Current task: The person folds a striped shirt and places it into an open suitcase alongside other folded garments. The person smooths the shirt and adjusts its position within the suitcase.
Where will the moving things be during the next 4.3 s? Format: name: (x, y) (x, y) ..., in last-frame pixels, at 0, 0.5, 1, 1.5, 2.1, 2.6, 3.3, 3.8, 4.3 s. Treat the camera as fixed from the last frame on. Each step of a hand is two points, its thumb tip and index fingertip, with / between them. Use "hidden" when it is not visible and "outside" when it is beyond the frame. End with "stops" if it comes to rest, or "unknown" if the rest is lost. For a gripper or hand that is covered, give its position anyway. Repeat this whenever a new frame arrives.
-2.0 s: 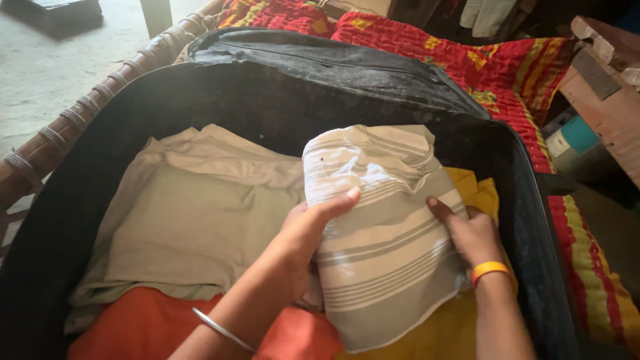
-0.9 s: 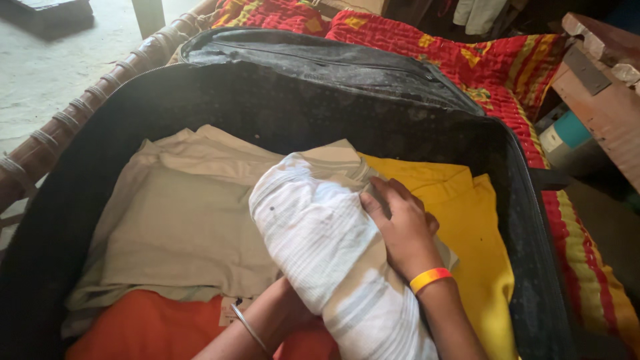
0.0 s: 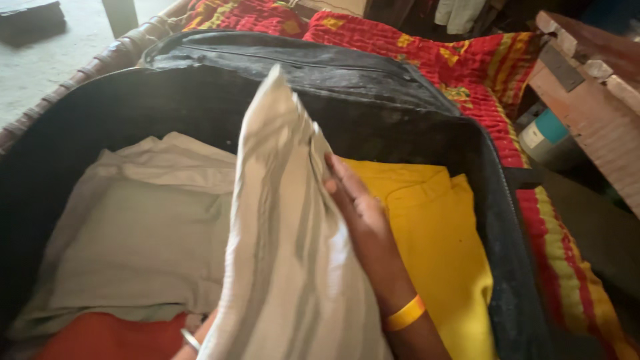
grey and white striped shirt: (292, 240) (376, 220) (364, 242) (339, 249) (358, 247) (360, 251) (348, 253) (346, 258) (356, 264)
left hand: (257, 188)/(289, 174) (337, 110)/(342, 113) (376, 221)/(398, 162) (362, 221)/(369, 176) (376, 218)/(384, 183) (372, 224)/(378, 196) (371, 236)/(376, 209) (369, 236)/(375, 209) (372, 241)/(378, 211)
right hand: (334, 185)/(330, 161) (359, 182)/(350, 167) (363, 191)/(363, 177) (389, 204)/(398, 191) (415, 223)/(430, 211) (426, 251)/(439, 234) (411, 353)/(412, 323) (424, 334)/(419, 307) (420, 238)/(422, 238)

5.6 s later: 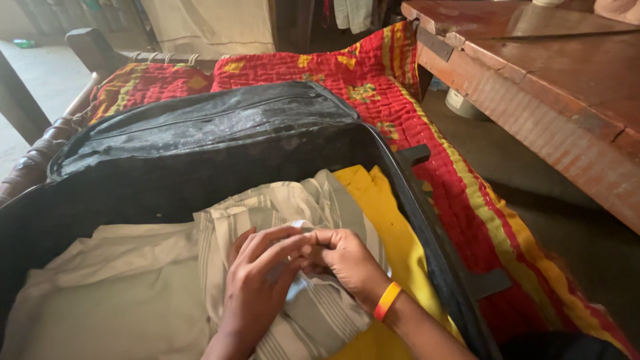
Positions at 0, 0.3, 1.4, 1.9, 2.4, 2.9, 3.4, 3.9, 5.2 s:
grey and white striped shirt: (290, 265) (291, 273) (293, 283) (280, 284) (279, 286) (278, 289) (281, 282) (290, 286) (284, 275)
left hand: (300, 259)/(305, 238) (296, 261)/(295, 243) (271, 240)/(267, 252) (271, 255)/(271, 252) (265, 267)/(261, 265) (267, 265)/(268, 257) (261, 245)/(260, 240) (242, 241)/(238, 239) (244, 220)/(273, 231)
right hand: (306, 247)/(296, 252) (306, 249)/(295, 254) (307, 276)/(291, 233) (302, 262)/(290, 230) (299, 270)/(289, 237) (248, 246)/(238, 224) (272, 235)/(268, 214) (274, 242)/(288, 234) (269, 234)/(273, 221)

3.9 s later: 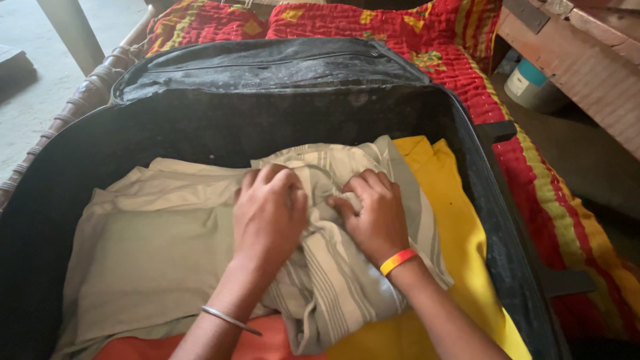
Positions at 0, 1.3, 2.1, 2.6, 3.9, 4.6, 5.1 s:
grey and white striped shirt: (345, 245) (341, 233) (351, 237) (356, 232) (348, 230) (341, 230) (344, 226)
left hand: (303, 192)/(299, 190) (305, 171)/(331, 188) (303, 175)/(330, 188) (286, 162)/(295, 159) (260, 156)/(279, 158) (251, 167)/(271, 163) (258, 168)/(274, 171)
right hand: (331, 199)/(346, 194) (332, 189)/(336, 177) (394, 163)/(385, 172) (408, 158)/(407, 162) (412, 156)/(409, 151) (373, 143)/(367, 145) (388, 134)/(381, 122)

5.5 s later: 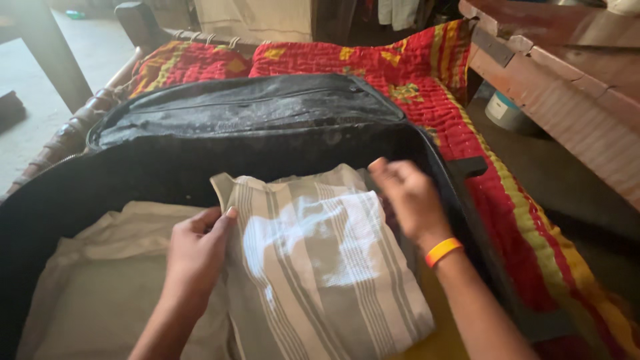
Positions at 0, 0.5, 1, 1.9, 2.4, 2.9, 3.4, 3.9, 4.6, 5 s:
grey and white striped shirt: (320, 265) (330, 257) (326, 251) (317, 253) (309, 255) (307, 264) (311, 258) (315, 253) (358, 268) (357, 265)
left hand: (230, 210)/(238, 219) (244, 215)/(238, 211) (249, 207)/(258, 209) (249, 219)/(224, 189) (310, 244)/(294, 200) (261, 237)/(224, 204) (225, 213)/(248, 218) (254, 217)/(270, 233) (290, 243)/(291, 243) (294, 243)/(268, 204)
right hand: (376, 169)/(377, 177) (371, 184)/(375, 184) (361, 182)/(358, 152) (385, 192)/(383, 167) (300, 235)/(296, 198) (344, 217)/(360, 186) (350, 207)/(396, 170) (355, 196)/(386, 158) (397, 193)/(400, 158) (410, 199)/(404, 162)

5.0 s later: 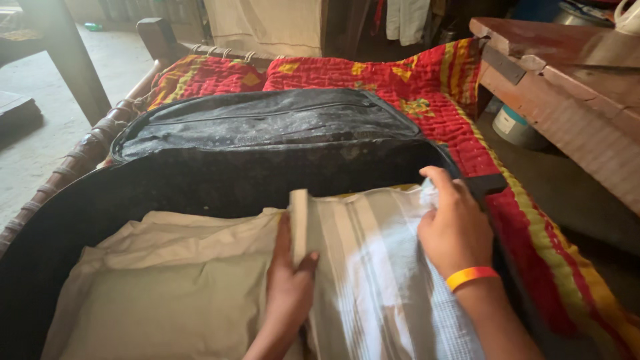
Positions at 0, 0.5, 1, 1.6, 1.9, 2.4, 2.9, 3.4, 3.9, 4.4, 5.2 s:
grey and white striped shirt: (378, 275) (381, 262) (381, 259) (384, 266) (379, 277) (386, 264) (384, 267) (384, 260) (389, 260) (386, 255) (381, 259)
left hand: (314, 252)/(288, 212) (303, 224)/(300, 187) (327, 223)/(330, 170) (371, 231)/(348, 192) (369, 234)/(344, 195) (368, 235)/(332, 192) (383, 254)/(367, 207) (377, 272)/(357, 220) (411, 344)/(384, 263) (374, 332)/(393, 272) (342, 338)/(340, 275)
right hand: (432, 210)/(426, 172) (432, 203)/(418, 175) (408, 203)/(401, 167) (374, 218)/(391, 184) (374, 217)/(391, 182) (384, 226)/(403, 190) (385, 231)/(404, 195) (388, 241)/(403, 203) (392, 271)/(399, 231) (446, 326)/(418, 266) (443, 335)/(429, 267)

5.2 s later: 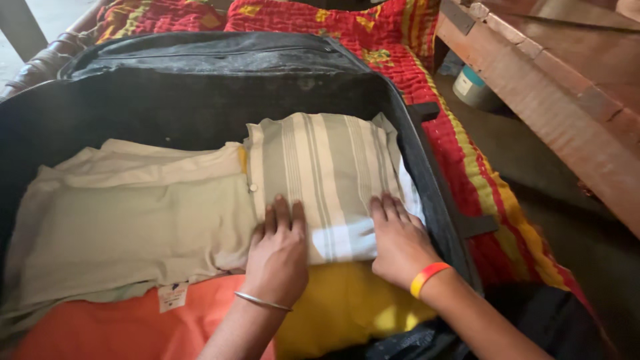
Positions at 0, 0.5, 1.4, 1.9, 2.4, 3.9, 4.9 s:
grey and white striped shirt: (332, 188) (335, 194) (333, 210) (326, 218) (328, 208) (323, 207) (332, 199)
left hand: (294, 253)/(294, 201) (327, 196)/(324, 155) (325, 158)/(305, 132) (321, 154)/(299, 141) (316, 182)/(294, 139) (263, 195)/(251, 158) (263, 216)/(257, 171)
right hand: (382, 252)/(374, 197) (336, 204)/(342, 167) (338, 151)/(347, 128) (327, 148)/(337, 132) (328, 145)/(339, 127) (266, 189)/(263, 160) (264, 195)/(264, 162)

